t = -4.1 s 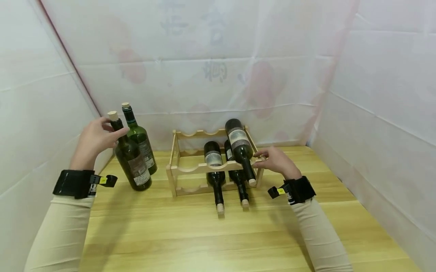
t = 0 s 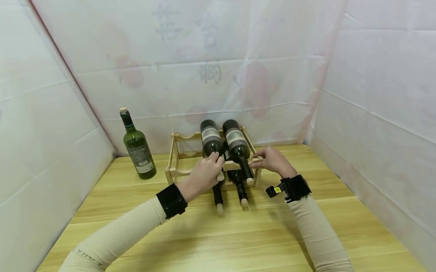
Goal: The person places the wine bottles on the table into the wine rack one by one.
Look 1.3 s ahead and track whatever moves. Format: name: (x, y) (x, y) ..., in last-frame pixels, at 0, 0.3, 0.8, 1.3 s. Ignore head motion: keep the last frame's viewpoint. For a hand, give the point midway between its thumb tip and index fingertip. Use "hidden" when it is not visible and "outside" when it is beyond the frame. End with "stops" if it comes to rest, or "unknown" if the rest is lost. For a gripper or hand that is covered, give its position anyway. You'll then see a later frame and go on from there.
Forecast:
left hand: (222, 167) (223, 173) (222, 177) (211, 167)

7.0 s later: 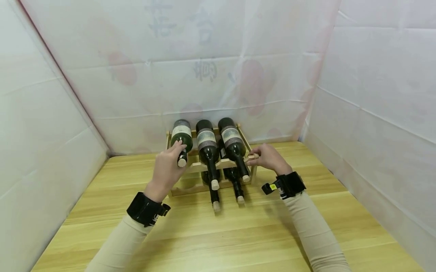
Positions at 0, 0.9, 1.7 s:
left hand: (186, 153) (191, 172) (190, 175)

